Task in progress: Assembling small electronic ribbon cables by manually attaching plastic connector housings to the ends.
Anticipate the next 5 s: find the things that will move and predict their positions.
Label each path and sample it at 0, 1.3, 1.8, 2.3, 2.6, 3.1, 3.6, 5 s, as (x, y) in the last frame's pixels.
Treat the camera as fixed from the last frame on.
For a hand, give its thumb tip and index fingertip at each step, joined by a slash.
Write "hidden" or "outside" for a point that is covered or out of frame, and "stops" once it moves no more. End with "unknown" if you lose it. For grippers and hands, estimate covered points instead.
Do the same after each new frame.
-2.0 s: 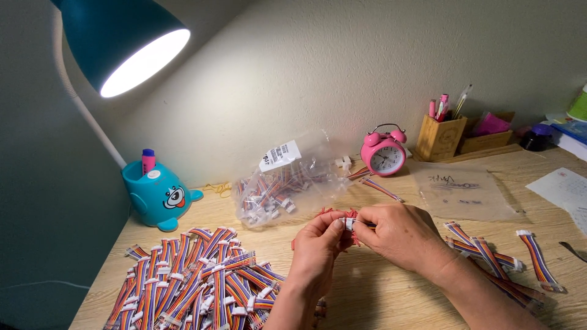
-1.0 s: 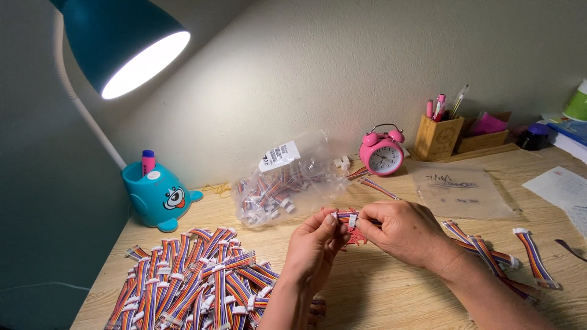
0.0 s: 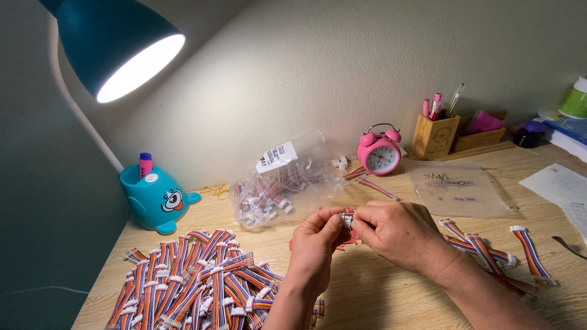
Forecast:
ribbon cable with white connector: (353, 222) (315, 185) (342, 193) (348, 202) (351, 203) (345, 218) (358, 222) (357, 220)
left hand: (339, 217)/(344, 213) (281, 196)/(283, 190) (314, 206)/(314, 202) (318, 213)/(321, 207) (322, 214)/(325, 209) (339, 219)/(342, 216) stops
right hand: (356, 220)/(374, 231) (360, 218)/(356, 221) (337, 247)/(347, 248) (344, 223)/(338, 220) (346, 222)/(338, 217) (348, 228)/(343, 223) (352, 229)/(349, 210) (350, 223)/(352, 218)

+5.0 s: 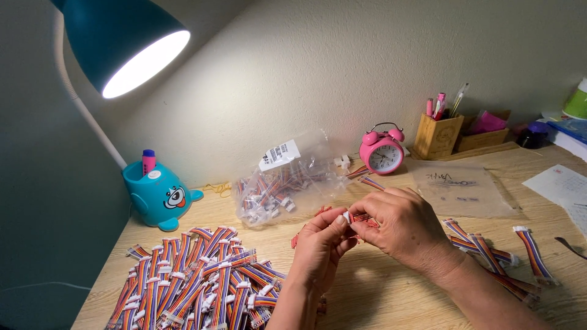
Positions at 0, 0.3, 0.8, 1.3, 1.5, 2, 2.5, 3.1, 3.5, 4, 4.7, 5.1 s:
ribbon cable with white connector: (360, 218) (359, 219) (354, 217) (355, 202) (352, 202) (358, 205) (361, 206) (360, 210) (350, 218) stops
ribbon cable with white connector: (512, 286) (512, 286) (512, 286) (512, 286) (512, 286) (512, 286) (488, 277) (387, 211) (371, 219) (374, 223) (356, 221) (359, 224)
left hand: (345, 217)/(346, 213) (346, 219)/(348, 214) (346, 217)/(349, 212) (328, 214)/(327, 205) (326, 214)/(326, 206) (331, 215)/(331, 207) (333, 216)/(333, 208) (333, 216)/(332, 209) (341, 221)/(342, 213) (346, 223)/(348, 217) (344, 219)/(346, 213) (347, 220)/(350, 215)
right hand: (353, 220)/(355, 215) (351, 225)/(350, 216) (347, 222)/(345, 215) (465, 222)/(462, 222) (462, 234)/(461, 236) (445, 244)/(449, 240) (456, 269)/(480, 271) (389, 216)/(385, 210) (363, 219)/(366, 221) (364, 220)/(372, 228) (358, 218)/(364, 224) (360, 220)/(366, 226)

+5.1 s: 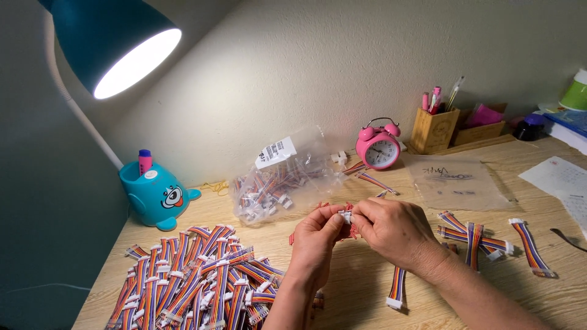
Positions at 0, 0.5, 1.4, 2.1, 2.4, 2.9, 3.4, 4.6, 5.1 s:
ribbon cable with white connector: (344, 215) (342, 212) hidden hidden hidden (262, 284) stops
ribbon cable with white connector: (352, 218) (351, 213) (346, 223) (339, 203) (335, 200) (344, 212) (375, 236) (359, 229) (354, 216)
small red plastic clip: hidden hidden hidden (360, 229) (366, 221) (360, 219) (355, 214) (350, 220) (350, 215)
left hand: (343, 215)/(346, 209) (341, 214)/(343, 208) (327, 214)/(324, 209) (312, 210)/(314, 206) (310, 214)/(309, 206) (323, 213)/(325, 211) (349, 216)/(355, 216) (343, 214)/(347, 212) (345, 218)/(351, 212)
right hand: (356, 214)/(361, 220) (352, 210)/(355, 212) (339, 208)/(342, 204) (359, 235)/(364, 235) (370, 224)/(365, 219) (365, 221)/(360, 223) (358, 215)/(354, 207) (353, 221)/(340, 208) (351, 223)/(346, 209)

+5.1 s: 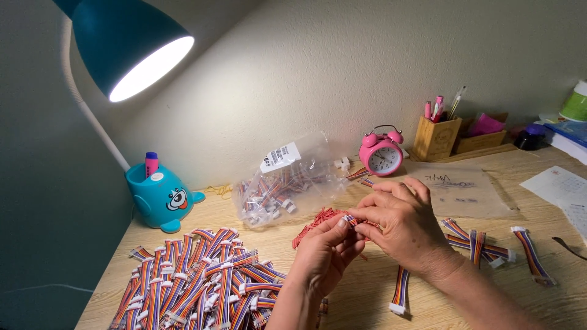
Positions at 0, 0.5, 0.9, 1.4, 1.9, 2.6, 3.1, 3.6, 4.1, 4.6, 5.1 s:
ribbon cable with white connector: (358, 221) (357, 223) (357, 223) (360, 225) (358, 223) (371, 221) (374, 224) (366, 223) (365, 222) (362, 218) (356, 214)
ribbon cable with white connector: (401, 286) (401, 286) (401, 286) (401, 286) (401, 286) (401, 286) (401, 286) (401, 286) (401, 286) (399, 299) (380, 225)
left hand: (349, 222)/(355, 217) (351, 224)/(354, 217) (352, 222)/(355, 215) (355, 225)/(356, 219) (351, 223)/(352, 217) (355, 224)/(354, 216) (360, 228)/(357, 217) (364, 228)/(362, 217) (342, 223)/(340, 213) (335, 225)/(327, 211) (334, 222)/(330, 212)
right hand: (355, 228)/(349, 214) (355, 227)/(351, 219) (355, 230)/(348, 219) (357, 233)/(347, 221) (354, 230)/(344, 218) (362, 226)/(357, 219) (369, 227)/(366, 227) (371, 230)/(365, 231) (384, 217)/(376, 209) (391, 302)/(393, 300) (373, 227)/(371, 229)

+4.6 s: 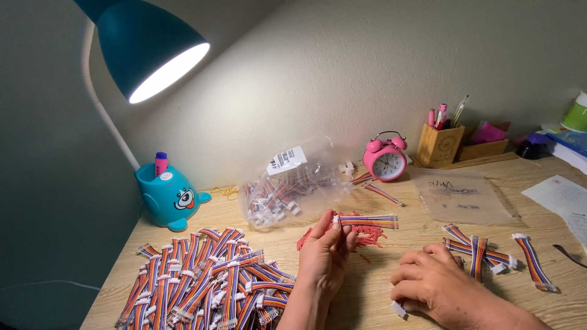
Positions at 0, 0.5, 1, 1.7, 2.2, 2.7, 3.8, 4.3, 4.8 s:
ribbon cable with white connector: (403, 301) (385, 226) (372, 211) (387, 219) (388, 227) (386, 232) (388, 229) stops
left hand: (340, 227)/(332, 213) (339, 224)/(335, 214) (341, 222)/(339, 214) (354, 226)/(350, 215) (362, 228)/(360, 217) stops
right hand: (394, 303)/(396, 302) (378, 228)/(376, 231) (372, 211)/(364, 207) (367, 230)/(361, 205) (370, 233)/(359, 220) (384, 234)/(366, 222) (368, 231)/(368, 223) stops

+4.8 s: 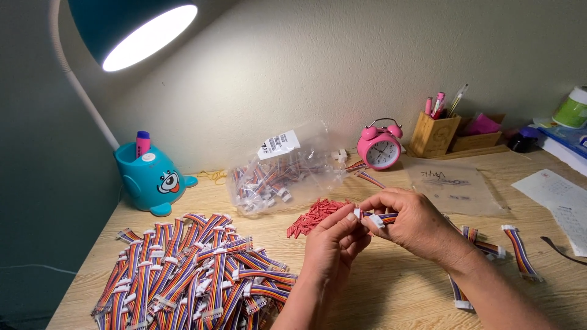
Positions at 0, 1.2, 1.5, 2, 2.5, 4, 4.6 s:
ribbon cable with white connector: (366, 213) (360, 212) (361, 213) (361, 212) (364, 211) (359, 214) (354, 214)
ribbon cable with white connector: (387, 218) (381, 219) (382, 219) (381, 219) (382, 220) (381, 216) (367, 217)
right hand: (366, 222)/(361, 215) (373, 220)/(352, 205) (381, 218)/(353, 205) (386, 215)/(353, 206) (381, 220)/(355, 197) (377, 214)/(394, 229) (368, 215)/(383, 229)

